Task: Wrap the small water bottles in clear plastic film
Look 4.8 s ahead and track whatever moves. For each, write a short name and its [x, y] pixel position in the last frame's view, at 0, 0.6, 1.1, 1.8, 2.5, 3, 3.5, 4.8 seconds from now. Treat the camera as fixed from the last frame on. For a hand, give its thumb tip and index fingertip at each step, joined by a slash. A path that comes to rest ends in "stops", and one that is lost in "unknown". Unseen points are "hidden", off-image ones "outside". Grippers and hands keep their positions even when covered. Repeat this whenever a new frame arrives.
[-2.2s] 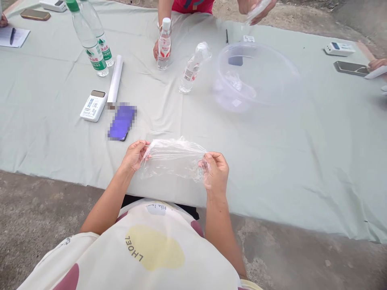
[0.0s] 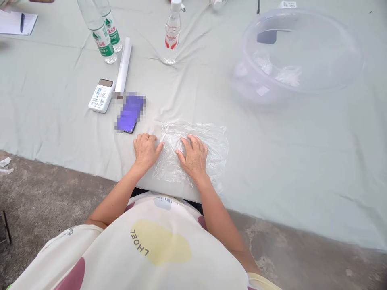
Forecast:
small water bottle with red label: [173, 34] [173, 34] [173, 34] [173, 34] [173, 34] [171, 50] [191, 128] [179, 149]
left hand: [159, 142]/[156, 141] [170, 130]/[163, 122] [168, 121]/[174, 117] [165, 169]/[176, 139] [171, 172]/[178, 139] [171, 171]/[177, 141] [170, 168]/[175, 134] [157, 154]/[158, 158]
right hand: [179, 150]/[181, 140] [178, 150]/[180, 140] [179, 149]/[180, 139] [214, 149]/[214, 140] [175, 67]/[188, 48] [167, 65]/[175, 56] [196, 128]/[190, 132] [179, 146]/[186, 154]

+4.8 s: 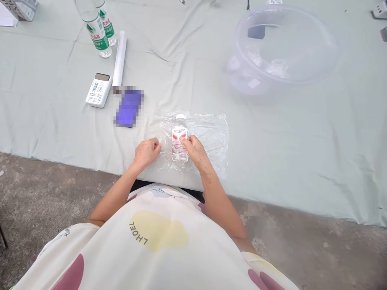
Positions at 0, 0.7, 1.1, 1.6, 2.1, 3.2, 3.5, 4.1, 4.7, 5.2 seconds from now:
small water bottle with red label: [180, 139] [172, 143] [172, 143] [174, 141] [182, 140] [189, 150] [187, 145] [186, 141] [204, 157] [212, 177]
clear plastic film sheet: [192, 146] [192, 144] [190, 148] [192, 154] [189, 154] [193, 157] [192, 154] [187, 142] [203, 157] [211, 176]
left hand: [158, 146]/[159, 151] [161, 150]/[163, 153] [162, 153]/[161, 153] [171, 159]/[164, 153] [169, 159]/[171, 153] [178, 163]/[173, 144] [173, 160]/[177, 141] [164, 162]/[181, 158] [198, 172]/[190, 154] [201, 198]/[214, 171]
right hand: [180, 137]/[186, 145] [170, 121]/[159, 120] [165, 121]/[161, 127] [182, 119]/[176, 124] [207, 138]/[194, 134] [213, 145]/[197, 135] [211, 136]/[194, 130] [216, 141]/[203, 134] [226, 137]/[221, 131] [246, 148]/[246, 145]

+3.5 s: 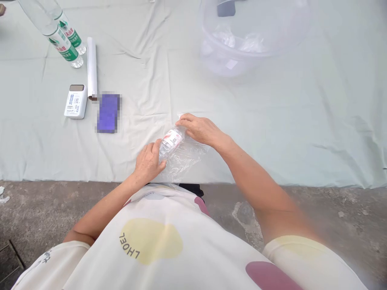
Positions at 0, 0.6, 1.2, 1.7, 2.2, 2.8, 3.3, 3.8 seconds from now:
small water bottle with red label: [171, 141] [170, 138] [189, 150] [199, 169] [196, 146] [175, 102] [178, 40] outside
small water bottle with red label: outside outside outside outside outside outside outside [104, 4]
clear plastic film sheet: [178, 149] [172, 138] [189, 150] [199, 169] [196, 146] [176, 103] [178, 40] outside
left hand: [160, 159]/[160, 140] [151, 162]/[167, 156] [185, 166]/[176, 149] [188, 193]/[197, 163] [169, 128]/[183, 135] [163, 111]/[171, 108] [163, 114]/[169, 115] [164, 114]/[169, 116]
right hand: [192, 128]/[176, 125] [199, 132]/[185, 127] [205, 126]/[200, 121] [225, 134]/[225, 131] [240, 129]/[246, 123] [175, 55]/[167, 57] outside outside

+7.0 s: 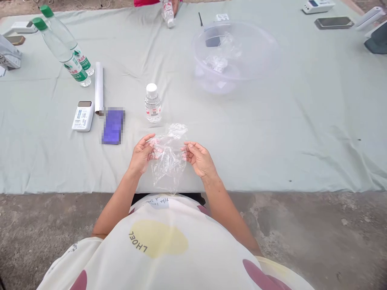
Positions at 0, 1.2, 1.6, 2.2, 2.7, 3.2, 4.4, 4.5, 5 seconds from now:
small water bottle with red label: [152, 105] [152, 105] [152, 105] [152, 105] [152, 105] [168, 112] [164, 146] [168, 145] [158, 147]
clear plastic film sheet: [169, 157] [180, 146] [177, 144] [178, 149] stops
left hand: [157, 144]/[155, 135] [159, 151]/[165, 154] [140, 159]/[147, 153] [160, 164]/[157, 138] [162, 171]/[153, 140] [163, 173]/[155, 140] [152, 164]/[149, 152] [150, 164]/[147, 152] [143, 161]/[138, 155]
right hand: [187, 144]/[184, 145] [196, 132]/[195, 134] [202, 135]/[205, 129] [186, 152]/[185, 137] [173, 123]/[181, 101] [161, 118]/[163, 115] [164, 147]/[170, 133] [168, 146]/[171, 132] [153, 153]/[164, 136]

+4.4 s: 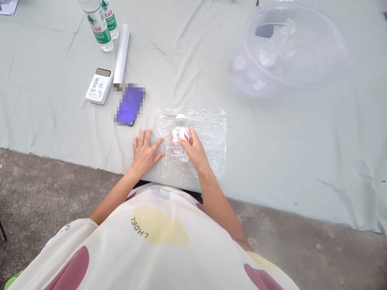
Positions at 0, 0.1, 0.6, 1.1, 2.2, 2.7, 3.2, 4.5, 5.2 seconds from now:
small water bottle with red label: [180, 138] [184, 137] [175, 137] [174, 143] [184, 138] [198, 136] [216, 136] [189, 149] [204, 152]
clear plastic film sheet: [191, 143] [191, 143] [191, 143] [191, 143] [198, 143] [207, 139] [214, 136] [191, 146] [204, 152]
left hand: [162, 153]/[162, 140] [160, 152]/[159, 139] [154, 148]/[149, 140] [158, 160]/[153, 159] [192, 171]/[191, 166] [217, 181]/[213, 162] [239, 194]/[246, 189] [182, 161]/[182, 145] unknown
right hand: [180, 139]/[189, 125] [185, 138]/[190, 123] [168, 143]/[183, 126] [173, 126]/[164, 119] [188, 124]/[183, 123] [206, 126]/[202, 121] [207, 134]/[208, 125] [257, 135]/[246, 129] [206, 154]/[215, 150]

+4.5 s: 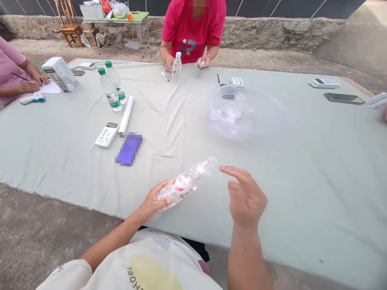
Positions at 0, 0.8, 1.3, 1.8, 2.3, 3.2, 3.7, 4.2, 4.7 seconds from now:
small water bottle with red label: [177, 68] [177, 68] [177, 68] [177, 68] [163, 93] [163, 138] stops
small water bottle with red label: [180, 186] [185, 189] [197, 113] [192, 103] stops
clear plastic film sheet: [183, 184] [184, 189] [196, 115] [192, 102] stops
clear plastic film sheet: hidden hidden hidden hidden hidden hidden [258, 101] [187, 169] [183, 172]
right hand: [226, 175]/[219, 169] [181, 191]/[189, 188] [200, 95]/[204, 98] [192, 76]/[201, 73] [161, 88]/[158, 80] [197, 106]/[198, 111] [255, 109]/[253, 103] [189, 200]/[181, 188] [216, 182]/[212, 179]

